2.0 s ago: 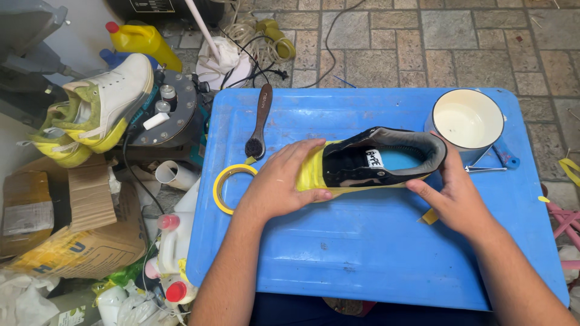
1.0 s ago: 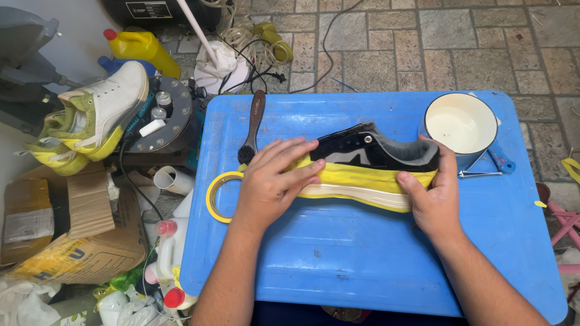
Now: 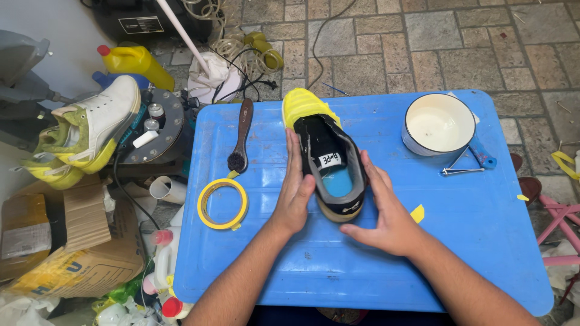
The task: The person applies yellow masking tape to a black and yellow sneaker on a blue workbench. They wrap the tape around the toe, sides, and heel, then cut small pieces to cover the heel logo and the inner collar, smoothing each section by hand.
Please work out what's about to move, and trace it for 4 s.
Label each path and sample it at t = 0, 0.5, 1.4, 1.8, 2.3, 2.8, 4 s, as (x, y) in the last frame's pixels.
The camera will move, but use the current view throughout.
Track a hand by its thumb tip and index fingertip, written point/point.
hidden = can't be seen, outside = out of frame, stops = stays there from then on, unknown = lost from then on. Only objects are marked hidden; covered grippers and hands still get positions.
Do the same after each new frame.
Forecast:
left hand: (309, 176)/(292, 131) (285, 158)/(294, 124) (282, 151)/(291, 121) (284, 155)/(293, 121) (304, 219)/(305, 186) (316, 210)/(308, 196) (314, 208)/(304, 199)
right hand: (343, 231)/(364, 153) (349, 158)/(340, 128) (352, 148)/(338, 119) (348, 147)/(337, 120) (350, 183)/(345, 170) (333, 221)/(327, 200) (335, 221)/(326, 203)

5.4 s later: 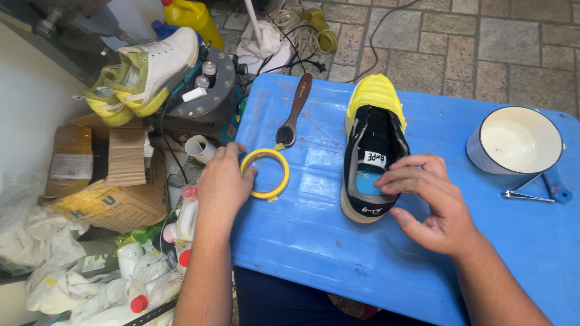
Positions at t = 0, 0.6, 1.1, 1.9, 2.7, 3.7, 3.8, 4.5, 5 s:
yellow masking tape roll: (264, 174) (285, 222) (376, 270) (427, 224) (448, 205) stops
small blade wrapped in yellow tape: hidden (460, 228) (460, 228) (460, 228) (460, 228) (480, 246) (470, 243) (441, 235) (434, 234)
left hand: (252, 166)/(242, 148) (273, 240)/(251, 222) (349, 272)/(331, 228) (385, 248)/(377, 246) (430, 265)/(406, 243) (432, 251)/(419, 246) stops
right hand: (392, 211)/(388, 191) (322, 291)/(326, 246) (402, 305)/(391, 287) (449, 261)/(447, 237) (473, 250)/(480, 226) (473, 249)/(480, 242) (466, 251)/(467, 243) (448, 244)/(452, 233) (443, 250)/(445, 241)

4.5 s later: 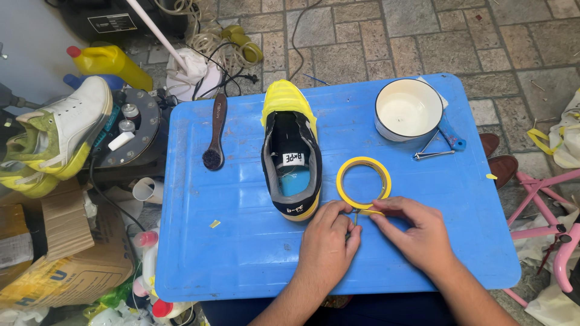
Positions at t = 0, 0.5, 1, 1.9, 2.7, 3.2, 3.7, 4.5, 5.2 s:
short yellow tape strip: hidden (355, 222) (356, 223) (343, 246) (323, 245) (317, 239) (303, 228) (301, 219) (300, 213)
left hand: (358, 230)/(348, 229) (359, 229)/(350, 228) (358, 230)/(350, 228) (340, 262)/(335, 249) (314, 255)/(313, 244) (308, 246)/(297, 228) (300, 238)/(289, 224) (289, 224)/(283, 213) (288, 220)/(276, 214)
right hand: (377, 219)/(377, 208) (371, 225)/(369, 217) (373, 225)/(371, 218) (360, 246)/(353, 235) (339, 240)/(326, 237) (331, 240)/(324, 232) (318, 234)/(311, 228) (314, 223)/(314, 214) (314, 216)/(319, 208)

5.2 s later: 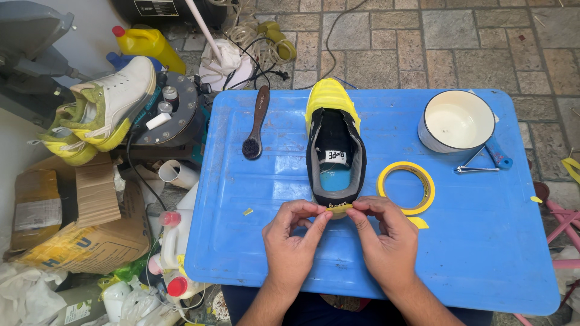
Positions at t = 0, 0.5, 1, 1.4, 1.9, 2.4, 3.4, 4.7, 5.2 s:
yellow masking tape roll: (405, 188) (405, 188) (405, 188) (405, 188) (405, 188) (405, 188) (405, 188) (408, 188) (419, 210)
left hand: (327, 214)/(316, 206) (329, 214)/(318, 209) (328, 215)/(315, 211) (326, 214)/(314, 208) (327, 211)/(316, 207) (327, 210)/(314, 205) (318, 206)/(321, 187) (306, 214)/(299, 208) (412, 244)/(390, 224)
right hand: (352, 213)/(359, 206) (352, 212)/(359, 201) (353, 213)/(358, 205) (351, 212)/(356, 206) (350, 211)/(355, 205) (350, 209)/(348, 189) (346, 209)/(344, 192) (435, 223)/(431, 200) (422, 240)/(424, 225)

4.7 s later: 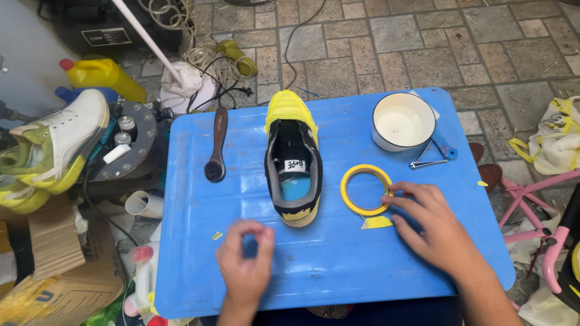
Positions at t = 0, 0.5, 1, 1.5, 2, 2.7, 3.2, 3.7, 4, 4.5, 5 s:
yellow masking tape roll: (366, 190) (379, 210) (384, 214) (373, 209) (359, 194) (360, 183) stops
small blade wrapped in yellow tape: (376, 223) (376, 223) (376, 223) (376, 223) (369, 229) (372, 217) (378, 216) (375, 215) (363, 210) (361, 211) (371, 210)
short yellow tape strip: hidden hidden hidden hidden hidden (356, 222) (356, 224) (356, 225) (356, 225) (355, 225) (346, 255)
left hand: (271, 229)/(263, 225) (374, 245)/(351, 228) (372, 239)/(365, 232) (343, 238)/(340, 228) (341, 235)/(335, 223) (348, 243)/(345, 236) (350, 243)/(347, 239) (350, 243)/(347, 240) (351, 243)/(348, 241) (350, 244)/(347, 241) (338, 245)/(334, 241)
right hand: (393, 220)/(386, 200) (386, 239)/(384, 224) (394, 245)/(389, 228) (385, 244)/(393, 218) (366, 227)/(365, 210) (375, 231)/(381, 219) (379, 226)/(381, 206) (373, 222)/(374, 212) (367, 220)/(366, 209) (367, 222)/(366, 212) (376, 232)/(376, 221)

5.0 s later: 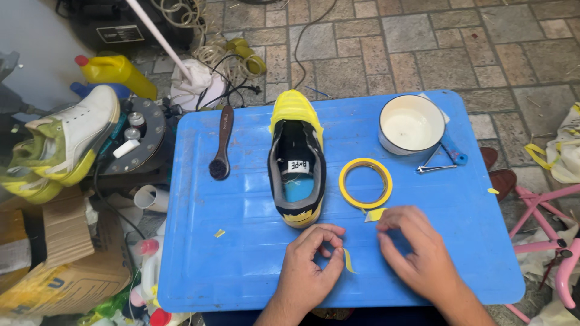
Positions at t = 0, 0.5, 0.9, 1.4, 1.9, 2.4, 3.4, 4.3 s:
short yellow tape strip: (348, 260) (324, 241) (324, 248) (310, 238) (297, 222) stops
left hand: (340, 249)/(336, 245) (318, 249)/(311, 252) (316, 258)/(309, 256) (299, 243)/(296, 239) (286, 227)/(280, 221) (285, 226)/(280, 223) (284, 228)/(279, 223) (298, 231)/(284, 230)
right hand: (379, 238)/(380, 226) (333, 273)/(340, 260) (335, 254)/(333, 237) (328, 241)/(328, 232) (314, 225)/(313, 218) (313, 220)/(314, 213) (307, 220)/(307, 209) (312, 230)/(314, 226)

